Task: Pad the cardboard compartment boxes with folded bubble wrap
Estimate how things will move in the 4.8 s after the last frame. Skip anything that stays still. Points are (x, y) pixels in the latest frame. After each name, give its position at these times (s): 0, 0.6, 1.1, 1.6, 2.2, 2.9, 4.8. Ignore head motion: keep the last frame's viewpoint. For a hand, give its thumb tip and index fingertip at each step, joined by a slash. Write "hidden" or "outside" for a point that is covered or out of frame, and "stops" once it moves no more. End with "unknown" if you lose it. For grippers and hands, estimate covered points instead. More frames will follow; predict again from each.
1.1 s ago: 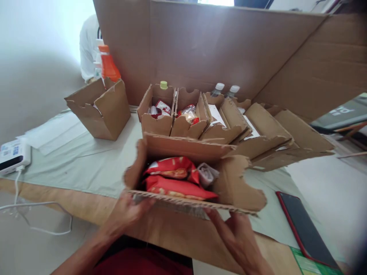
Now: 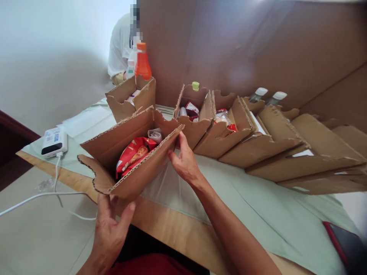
bubble wrap piece: (155, 135) (147, 123) (163, 103) (164, 100) stops
cardboard box with red snack bags: (135, 157) (136, 141) (161, 114) stops
cardboard box with white tissue packs: (131, 97) (131, 97) (131, 97) (131, 97) (128, 104) (166, 171) (220, 155)
bubble wrap sheet: (93, 129) (93, 129) (93, 129) (93, 129) (93, 129) (93, 129) (100, 125)
left hand: (131, 198)/(117, 179) (143, 192)/(119, 170) (168, 150)/(153, 129) (164, 153)/(158, 133) (123, 171)/(121, 161) (93, 179)/(87, 159) (105, 124)/(101, 122)
right hand: (169, 151)/(173, 127) (161, 147)/(162, 127) (170, 150)/(169, 144) (166, 150)/(164, 147) (128, 108)/(125, 108) (210, 162)/(207, 160) unknown

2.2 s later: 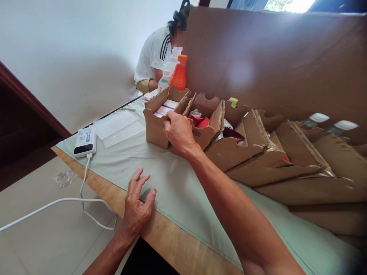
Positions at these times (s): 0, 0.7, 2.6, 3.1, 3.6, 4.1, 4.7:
cardboard box with white tissue packs: (163, 116) (204, 201) (275, 195) stops
bubble wrap sheet: (122, 133) (122, 133) (128, 131) (127, 129) (136, 126) (204, 233) (254, 263)
left hand: (150, 189)/(150, 177) (128, 199)/(122, 173) (132, 131)/(128, 127) (131, 132)/(126, 127) (135, 133)/(134, 124) (203, 273)/(221, 267) (212, 251)/(226, 252)
right hand: (165, 122)/(161, 120) (277, 211)/(267, 203) unknown

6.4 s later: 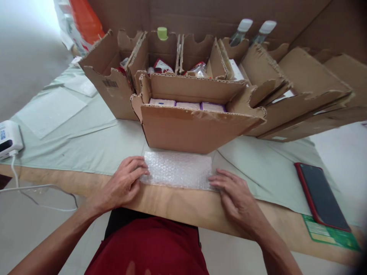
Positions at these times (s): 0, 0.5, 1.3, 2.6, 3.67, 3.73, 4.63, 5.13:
cardboard box with white tissue packs: (190, 115) (190, 115) (190, 115) (190, 115) (190, 115) (190, 115) (149, 138) (170, 142)
bubble wrap sheet: (177, 170) (175, 168) (184, 164) (217, 70) (197, 106) (200, 107) (147, 133) (168, 137)
left hand: (133, 176)/(149, 174) (158, 168)/(164, 162) (142, 157)/(149, 154) (128, 96)/(143, 84) unknown
right hand: (228, 188)/(216, 185) (181, 177)/(174, 166) (226, 173)/(224, 170) unknown

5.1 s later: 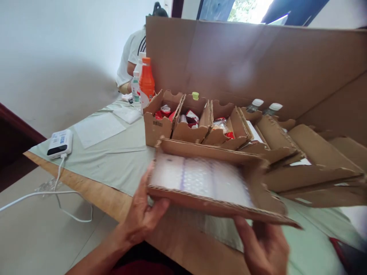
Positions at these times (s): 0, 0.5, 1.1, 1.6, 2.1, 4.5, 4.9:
cardboard box with white tissue packs: (206, 185) (98, 155) (134, 119) (125, 108) stops
bubble wrap sheet: (200, 178) (97, 149) (134, 112) (140, 106) (140, 106) hidden hidden
left hand: (165, 196)/(151, 164) (107, 187)/(70, 173) (137, 145)/(124, 130) (143, 149)/(147, 152) (148, 158)/(147, 155) (219, 198)/(218, 190) (223, 199)/(225, 191)
right hand: (233, 212)/(241, 192) (136, 143)/(142, 128) (140, 159)/(134, 154) (139, 157)/(132, 155) (142, 210)/(139, 198) unknown

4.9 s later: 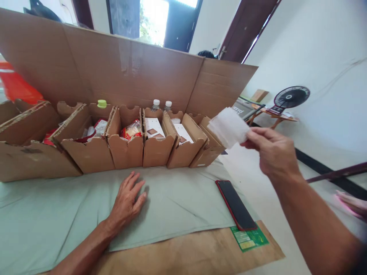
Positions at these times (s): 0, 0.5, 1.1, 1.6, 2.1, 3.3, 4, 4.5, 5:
clear bubble wrap sheet: (229, 127) (146, 200) (136, 209) (138, 214) (134, 209) stops
pinkish bubble wrap piece: (175, 121) (175, 121) (175, 121) (175, 121) (175, 121) hidden hidden hidden (179, 112)
left hand: (143, 192)/(146, 183) (149, 206)/(151, 189) (127, 214)/(135, 207) (116, 211)/(110, 217) (108, 200)/(110, 186) (129, 221)/(142, 209) stops
right hand: (243, 133)/(239, 133) (164, 197)/(160, 200) (147, 205)/(152, 184) (168, 198)/(168, 186) (197, 136)/(192, 132) (175, 119)/(176, 121) unknown

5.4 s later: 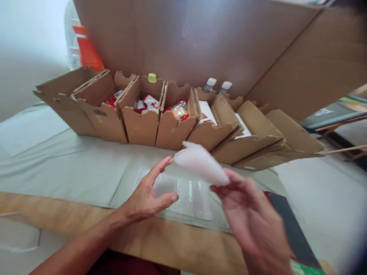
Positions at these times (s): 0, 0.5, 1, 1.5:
pinkish bubble wrap piece: (201, 163) (155, 178) (151, 192) (148, 209)
left hand: (175, 192)/(170, 160) (157, 188)/(155, 178) (138, 191)/(141, 189) (107, 212)/(119, 206)
right hand: (245, 176)/(223, 171) (165, 205)/(167, 186) (166, 190)/(173, 176) (162, 212)/(180, 175)

